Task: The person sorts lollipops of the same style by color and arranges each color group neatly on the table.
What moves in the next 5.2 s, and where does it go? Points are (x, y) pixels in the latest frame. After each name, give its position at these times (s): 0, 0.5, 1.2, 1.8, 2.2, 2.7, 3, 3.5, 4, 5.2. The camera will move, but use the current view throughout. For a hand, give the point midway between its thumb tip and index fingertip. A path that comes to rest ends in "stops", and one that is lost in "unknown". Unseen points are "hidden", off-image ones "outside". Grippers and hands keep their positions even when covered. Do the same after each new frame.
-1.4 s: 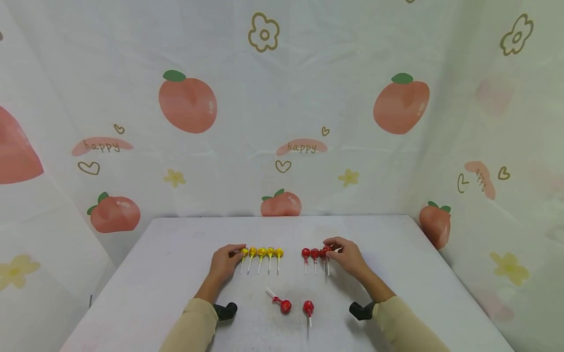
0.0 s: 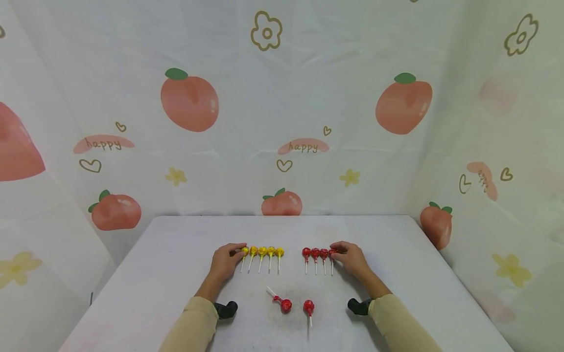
red lollipop: (308, 310) (308, 310) (308, 310) (308, 310) (308, 310) (309, 310) (309, 310) (313, 296) (321, 265) (343, 253)
right hand: (329, 253) (329, 253) (331, 248) (315, 259) (302, 285) (300, 304) (300, 306) (304, 293) (314, 263) (339, 250)

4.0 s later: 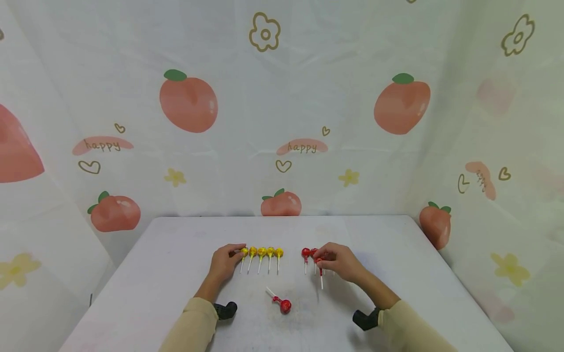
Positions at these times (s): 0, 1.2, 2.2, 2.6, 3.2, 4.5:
red lollipop: (320, 265) (342, 253) stops
right hand: (313, 263) (339, 251) (337, 255) (337, 254) (338, 239) (285, 290)

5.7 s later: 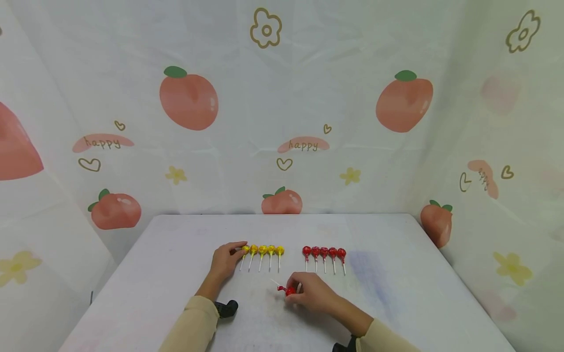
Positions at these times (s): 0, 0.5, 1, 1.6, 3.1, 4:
red lollipop: (288, 290) (298, 270) (311, 256) (332, 245) (351, 254) (351, 255)
right hand: (282, 299) (293, 273) (304, 257) (326, 244) (347, 253) (347, 253)

